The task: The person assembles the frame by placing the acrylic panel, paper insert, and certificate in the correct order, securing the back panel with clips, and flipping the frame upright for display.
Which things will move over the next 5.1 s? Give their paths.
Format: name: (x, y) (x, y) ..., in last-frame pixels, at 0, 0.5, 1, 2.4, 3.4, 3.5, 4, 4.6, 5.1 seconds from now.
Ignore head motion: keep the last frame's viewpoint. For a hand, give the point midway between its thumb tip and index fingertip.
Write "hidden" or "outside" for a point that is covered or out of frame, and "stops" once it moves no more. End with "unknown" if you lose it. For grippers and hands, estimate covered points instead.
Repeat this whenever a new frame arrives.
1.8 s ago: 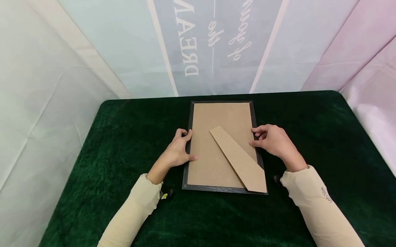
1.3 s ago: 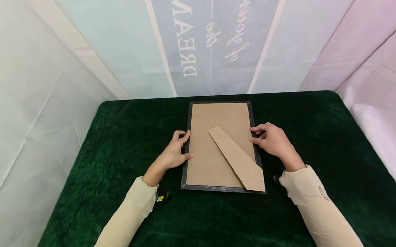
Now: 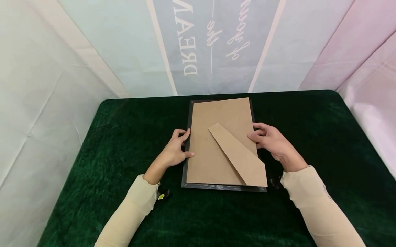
right hand: (254, 128) (254, 131) (255, 128) (250, 130) (250, 131) (249, 131) (247, 135) (250, 134) (254, 139)

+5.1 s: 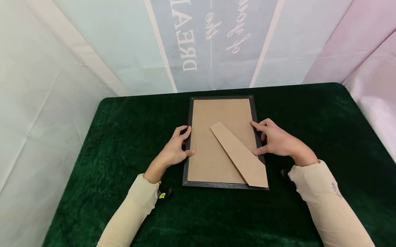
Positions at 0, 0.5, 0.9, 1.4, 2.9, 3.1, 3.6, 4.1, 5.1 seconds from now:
black picture frame: (223, 139) (223, 139) (221, 140) (213, 137) hidden hidden (214, 139) stops
brown back panel with stand: (223, 139) (223, 139) (221, 141) (214, 138) (214, 139) (214, 140) (214, 139) (215, 139) (212, 141)
left hand: (195, 139) (193, 137) (191, 134) (184, 125) (219, 174) (218, 160) (210, 128) (209, 128) (216, 154)

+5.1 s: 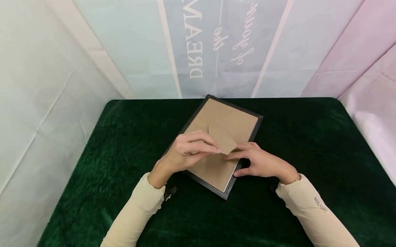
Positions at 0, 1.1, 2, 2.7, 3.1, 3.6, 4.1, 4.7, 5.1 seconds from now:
black picture frame: (217, 142) (217, 142) (217, 142) (218, 143) (217, 143) (219, 144) (217, 145) (225, 144) (226, 144)
brown back panel with stand: (217, 142) (216, 140) (218, 142) (217, 143) (217, 143) (218, 143) (217, 146) (225, 145) (225, 145)
left hand: (220, 155) (218, 148) (220, 156) (222, 193) (216, 173) (186, 132) (185, 139) (193, 151) (196, 147)
right hand: (233, 167) (230, 168) (245, 143) (254, 138) (254, 138) (257, 139) (256, 137) (259, 131) (259, 134)

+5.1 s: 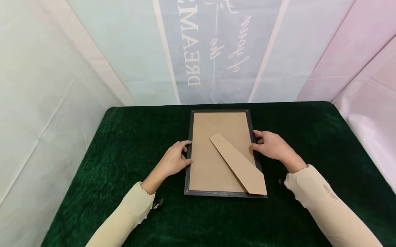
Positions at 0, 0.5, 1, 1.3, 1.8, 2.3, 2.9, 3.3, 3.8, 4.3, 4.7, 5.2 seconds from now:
right hand: (255, 138) (218, 181) (210, 184) (211, 184) (211, 184) (210, 184) (194, 154) stops

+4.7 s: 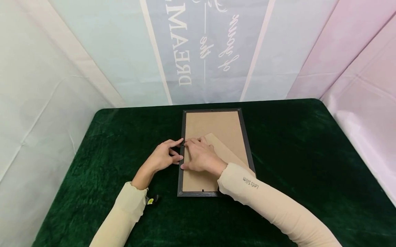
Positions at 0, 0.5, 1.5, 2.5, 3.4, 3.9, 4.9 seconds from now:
right hand: (184, 156) (184, 156) (184, 155) (190, 118) (190, 117) (188, 117) (227, 117)

